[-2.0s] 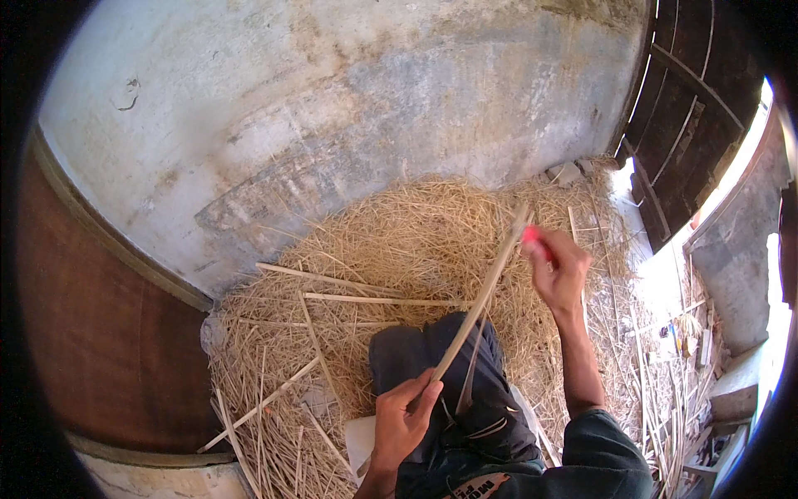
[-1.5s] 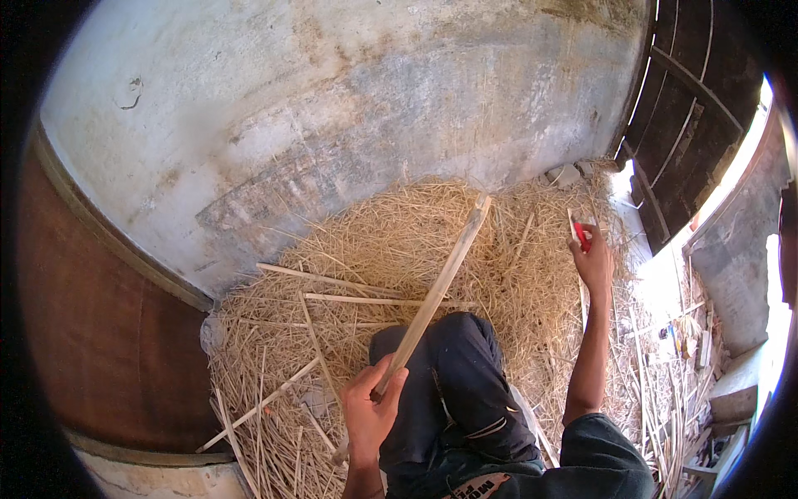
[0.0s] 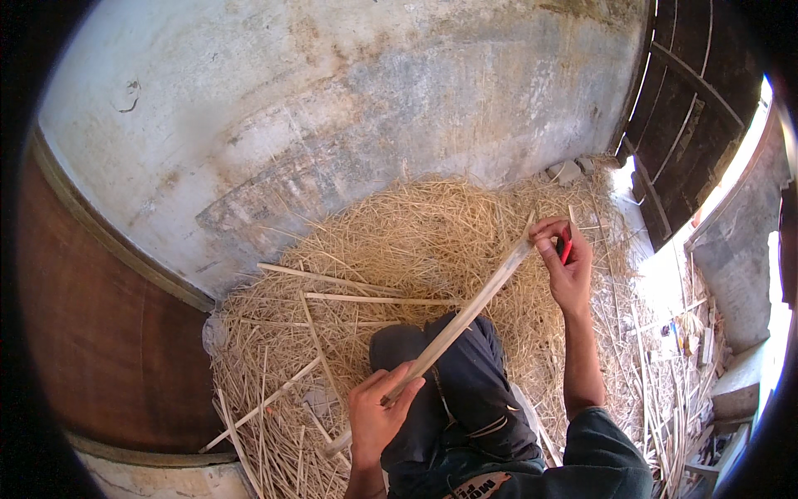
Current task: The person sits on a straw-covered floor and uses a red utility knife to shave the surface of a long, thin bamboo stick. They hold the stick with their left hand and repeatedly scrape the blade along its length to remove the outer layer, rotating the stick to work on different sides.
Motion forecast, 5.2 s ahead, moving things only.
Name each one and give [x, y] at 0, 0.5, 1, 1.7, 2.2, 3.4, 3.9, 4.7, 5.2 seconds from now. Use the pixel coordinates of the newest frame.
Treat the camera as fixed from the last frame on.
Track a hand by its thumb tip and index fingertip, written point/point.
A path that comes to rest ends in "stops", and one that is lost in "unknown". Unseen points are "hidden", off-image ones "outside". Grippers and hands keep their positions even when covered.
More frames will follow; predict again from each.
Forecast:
long thin bamboo stick: [448, 336] [450, 339] [443, 337] [441, 337] [439, 334] [439, 315] [449, 294] [454, 289] [461, 324]
red utility knife: [565, 243] [567, 236] [557, 250] [543, 253] [552, 251] [531, 261] [501, 314] [469, 328] [538, 246]
left hand: [422, 380]/[409, 362] [423, 380]/[411, 365] [420, 378]/[410, 363] [420, 379]/[406, 368] [417, 378]/[404, 367] [414, 372]/[402, 362] [427, 359]/[415, 349] [435, 353]/[425, 343] [441, 377]/[432, 370]
right hand: [537, 238]/[537, 237] [537, 238]/[537, 238] [528, 244]/[528, 239] [526, 255]/[532, 245] [528, 247]/[532, 246] [502, 266]/[499, 260] [483, 321]/[490, 298] [459, 341]/[462, 315] [528, 247]/[532, 237]

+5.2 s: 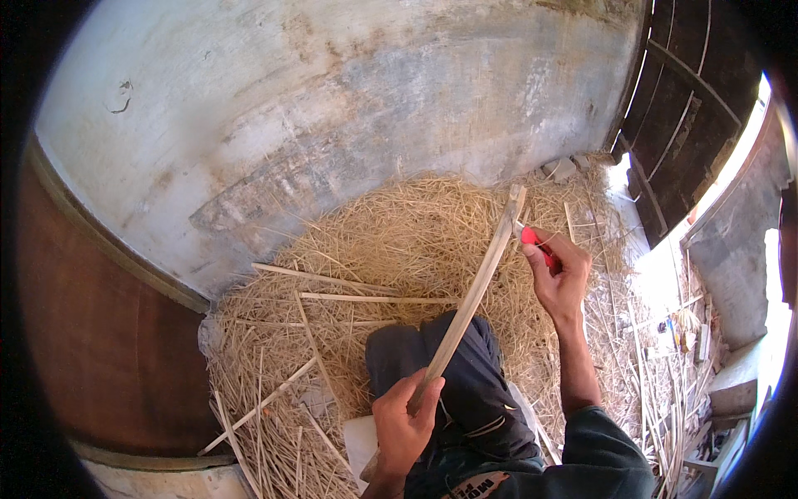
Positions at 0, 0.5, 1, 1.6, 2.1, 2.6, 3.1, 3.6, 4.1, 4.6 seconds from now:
long thin bamboo stick: [459, 324] [455, 325] [459, 354] [264, 302] [435, 324] [500, 301] [477, 228] [484, 228] [482, 234] [475, 262]
red utility knife: [537, 246] [529, 262] [585, 207] [547, 260] [535, 268] [568, 235] [494, 312] [475, 329] [478, 321] [505, 270]
left hand: [440, 378]/[430, 371] [436, 374]/[428, 362] [439, 395]/[431, 381] [231, 339]/[237, 317] [432, 334]/[421, 303] [417, 390]/[441, 389] [424, 359]/[433, 376] [446, 353]/[436, 361] [444, 355]/[436, 372] [439, 375]/[430, 385]
right hand: [527, 246]/[531, 236] [514, 266]/[521, 248] [573, 201]/[577, 198] [529, 260]/[533, 251] [536, 244]/[515, 252] [566, 207]/[550, 218] [477, 324]/[484, 300] [464, 342]/[466, 317] [469, 331]/[471, 309] [494, 274]/[499, 257]

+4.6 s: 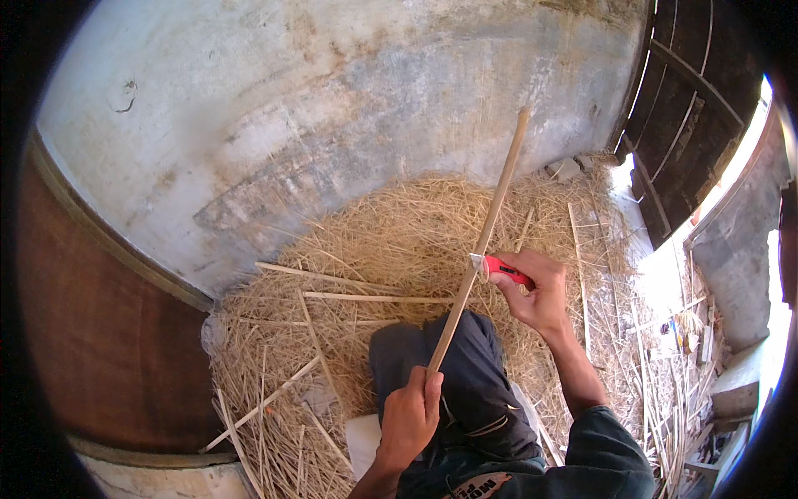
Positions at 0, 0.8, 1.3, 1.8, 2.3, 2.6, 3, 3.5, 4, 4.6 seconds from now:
long thin bamboo stick: [475, 262] [480, 315] [474, 310] [480, 313] [477, 311] [430, 303] [424, 279] [467, 224] [471, 236] [483, 300]
red utility knife: [505, 269] [554, 198] [572, 199] [564, 198] [578, 201] [599, 194] [577, 219] [470, 323] [469, 322] [554, 202]
left hand: [440, 375]/[430, 385] [427, 408]/[422, 420] [410, 402]/[399, 409] [416, 402]/[416, 418] [413, 403]/[404, 414] [385, 398]/[377, 410] [384, 381]/[393, 402] [426, 363]/[431, 389] [437, 366]/[428, 381] [434, 403]/[423, 414]
right hand: [494, 274]/[499, 257] [551, 196]/[546, 194] [561, 196]/[567, 186] [563, 198]/[551, 198] [569, 196]/[575, 186] [592, 201]/[596, 196] [573, 222]/[577, 218] [458, 335]/[460, 311] [462, 331]/[461, 313] [545, 199]/[547, 190]

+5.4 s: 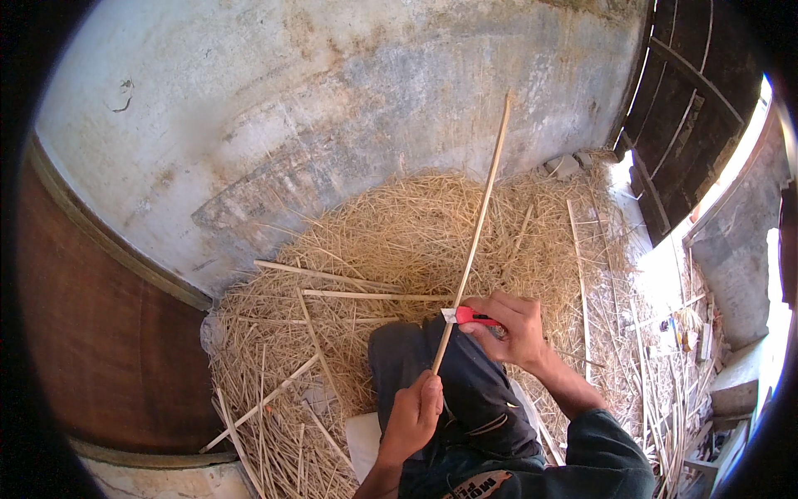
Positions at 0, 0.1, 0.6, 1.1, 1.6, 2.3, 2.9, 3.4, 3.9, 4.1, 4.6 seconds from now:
long thin bamboo stick: [471, 253] [470, 253] [467, 291] [519, 352] [466, 286] [472, 250] [479, 257] [453, 224] [454, 219] [453, 220] [449, 226]
red utility knife: [475, 318] [475, 314] [505, 258] [563, 190] [538, 234] [512, 219] [521, 239] [480, 287] [464, 299] stops
left hand: [434, 377]/[436, 400] [437, 379]/[437, 397] [435, 396]/[432, 416] [432, 440]/[427, 455] [410, 386]/[425, 414] [427, 351]/[444, 344] [441, 342]/[446, 334] [440, 321]/[436, 317] [449, 313]/[440, 310] [445, 310]/[439, 316] [438, 317]/[437, 332]
right hand: [464, 327]/[465, 307] [467, 325]/[467, 305] [492, 261]/[496, 245] [555, 186]/[556, 184] [540, 207]/[509, 211] [486, 218]/[486, 230] [491, 244]/[483, 226] [472, 298]/[477, 278] [458, 314]/[456, 285] stops

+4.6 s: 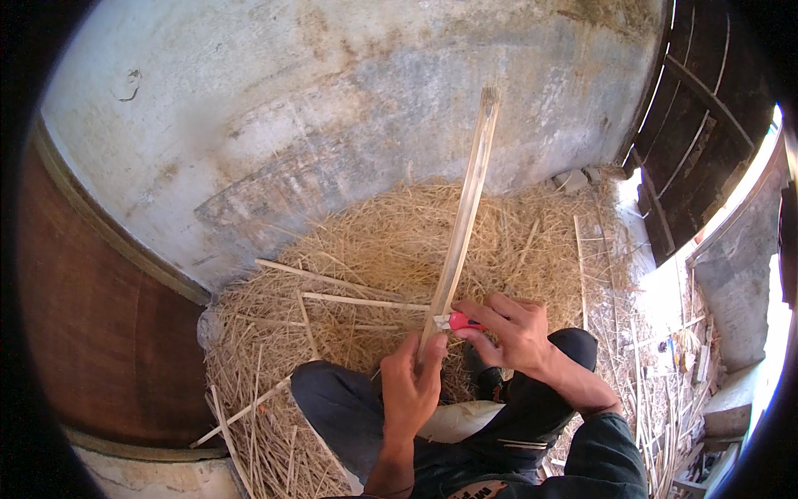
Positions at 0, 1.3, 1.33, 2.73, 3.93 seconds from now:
long thin bamboo stick: [458, 245] [434, 269] [436, 257] [463, 254] [453, 286]
red utility knife: [465, 322] [492, 289] [474, 308] [471, 312] [505, 273]
left hand: [441, 337]/[438, 350] [419, 354]/[417, 357] [421, 350]/[418, 354] [438, 349]/[435, 359] [424, 375]/[422, 382]
right hand: [461, 332]/[460, 307] [475, 300]/[480, 278] [468, 311]/[473, 289] [466, 316]/[470, 297] [502, 277]/[505, 271]

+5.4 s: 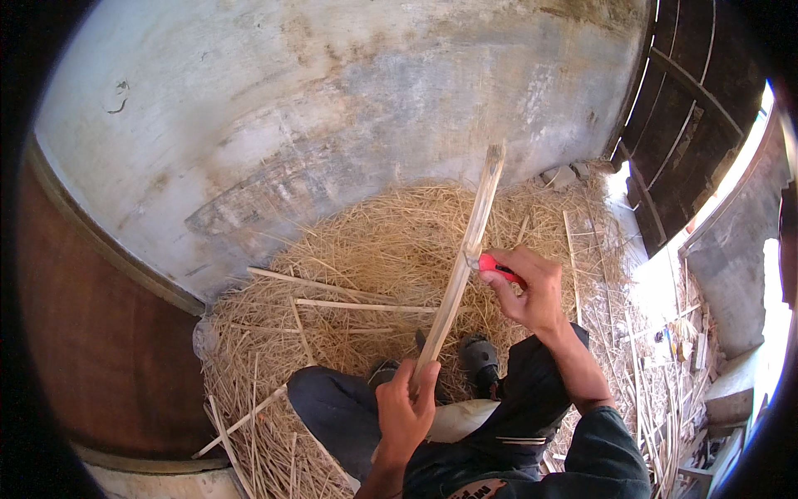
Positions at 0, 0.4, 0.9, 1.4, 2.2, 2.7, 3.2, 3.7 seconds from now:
long thin bamboo stick: [459, 277] [459, 312] [464, 312] [459, 316] [457, 317] [443, 312] [434, 271] [455, 260]
red utility knife: [499, 268] [524, 233] [522, 241] [544, 234] [536, 232] [534, 229] [503, 263] [462, 331]
left hand: [435, 363]/[425, 376] [431, 391]/[421, 403] [426, 393]/[418, 415] [429, 386]/[418, 398] [420, 387]/[415, 393] [413, 385]/[413, 393] [412, 363]/[422, 370] [435, 349]/[432, 351]
right hand: [481, 278]/[485, 260] [511, 233]/[516, 222] [526, 226]/[505, 235] [516, 230]/[524, 213] [524, 223]/[517, 230] [521, 235]/[523, 218] [488, 270]/[490, 253] [448, 344]/[448, 319]

